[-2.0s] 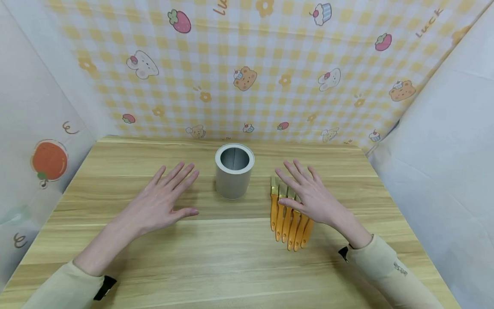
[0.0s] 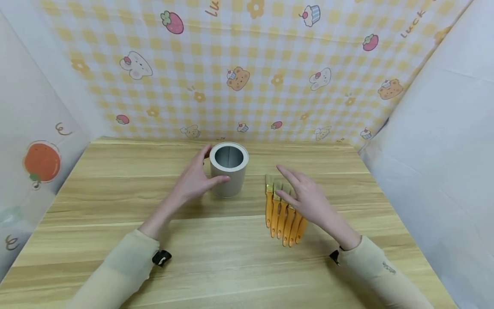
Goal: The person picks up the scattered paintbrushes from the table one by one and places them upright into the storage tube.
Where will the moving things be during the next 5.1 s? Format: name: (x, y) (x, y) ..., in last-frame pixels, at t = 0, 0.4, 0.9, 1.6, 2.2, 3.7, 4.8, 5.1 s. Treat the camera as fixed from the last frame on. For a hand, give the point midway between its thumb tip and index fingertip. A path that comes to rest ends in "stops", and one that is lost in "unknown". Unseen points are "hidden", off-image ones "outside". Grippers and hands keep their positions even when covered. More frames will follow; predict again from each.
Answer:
white cylindrical storage tube: (228, 171) (229, 170) (228, 171) (226, 175) (226, 180) (228, 186) stops
orange-handled paintbrush: (269, 202) (269, 202) (269, 202) (265, 200) (260, 194) (272, 143) (230, 175) (224, 176)
left hand: (219, 162) (222, 161) (222, 161) (219, 167) (218, 172) (220, 177) stops
right hand: (274, 180) (270, 185) (267, 191) (261, 196) (256, 197) (267, 144) (233, 154) (239, 151)

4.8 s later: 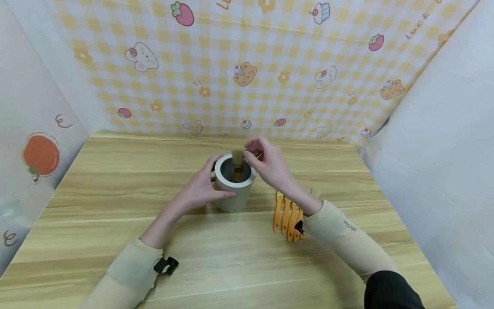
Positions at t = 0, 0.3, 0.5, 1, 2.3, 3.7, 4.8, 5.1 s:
orange-handled paintbrush: (278, 207) (278, 207) (278, 207) (278, 207) (276, 203) (279, 172) (255, 143) (248, 152)
right hand: (242, 150) (248, 147) (258, 146) (278, 162) (272, 195) (276, 168) (254, 139) (250, 149)

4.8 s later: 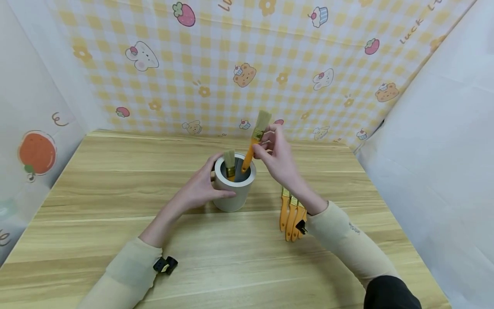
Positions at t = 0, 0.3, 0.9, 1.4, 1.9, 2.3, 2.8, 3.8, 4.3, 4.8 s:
orange-handled paintbrush: (255, 142) (248, 152) (237, 171) stops
orange-handled paintbrush: (285, 205) (285, 205) (285, 205) (285, 205) (285, 205) (285, 205) (280, 202) (280, 195) (286, 163) (275, 139)
right hand: (254, 139) (249, 148) (258, 149) (281, 165) (290, 183) (284, 191) (280, 194) (281, 189) (285, 159) (273, 133)

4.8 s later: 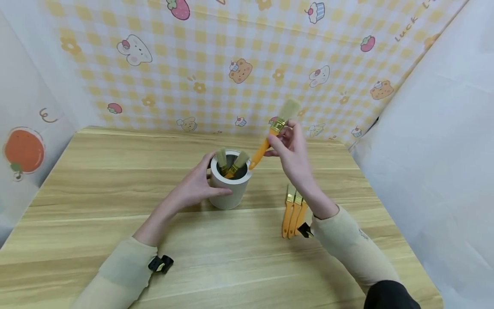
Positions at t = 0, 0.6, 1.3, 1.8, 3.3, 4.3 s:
orange-handled paintbrush: (272, 136) (250, 153) (239, 170) stops
right hand: (270, 131) (249, 147) (252, 150) (274, 156) (284, 197) (280, 191)

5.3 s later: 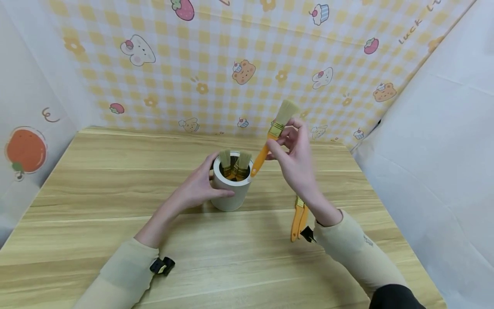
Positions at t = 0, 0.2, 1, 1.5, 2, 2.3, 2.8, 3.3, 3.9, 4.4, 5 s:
orange-handled paintbrush: (272, 139) (260, 142) (242, 166) (239, 171) stops
orange-handled paintbrush: (298, 214) (298, 214) (298, 214) (298, 214) (298, 214) (298, 214) (293, 210) (290, 209) (291, 207) (292, 177) (273, 139)
right hand: (273, 133) (261, 135) (248, 156) (271, 151) (296, 172) (300, 185) (298, 196) (290, 199) (291, 197) (292, 173) (272, 136)

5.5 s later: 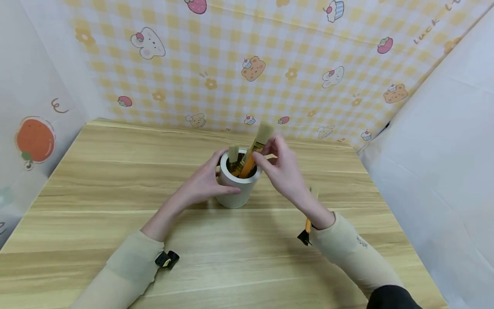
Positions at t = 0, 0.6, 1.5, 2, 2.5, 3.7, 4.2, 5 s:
orange-handled paintbrush: (254, 153) (248, 168) (250, 170) (250, 170) (250, 170) (250, 170) (250, 170) hidden
orange-handled paintbrush: (310, 220) (310, 220) (310, 220) (310, 220) (311, 211) (305, 185) (293, 155) (243, 146)
right hand: (254, 150) (253, 157) (301, 167) (312, 187) (311, 203) (306, 178) (295, 148) (254, 142)

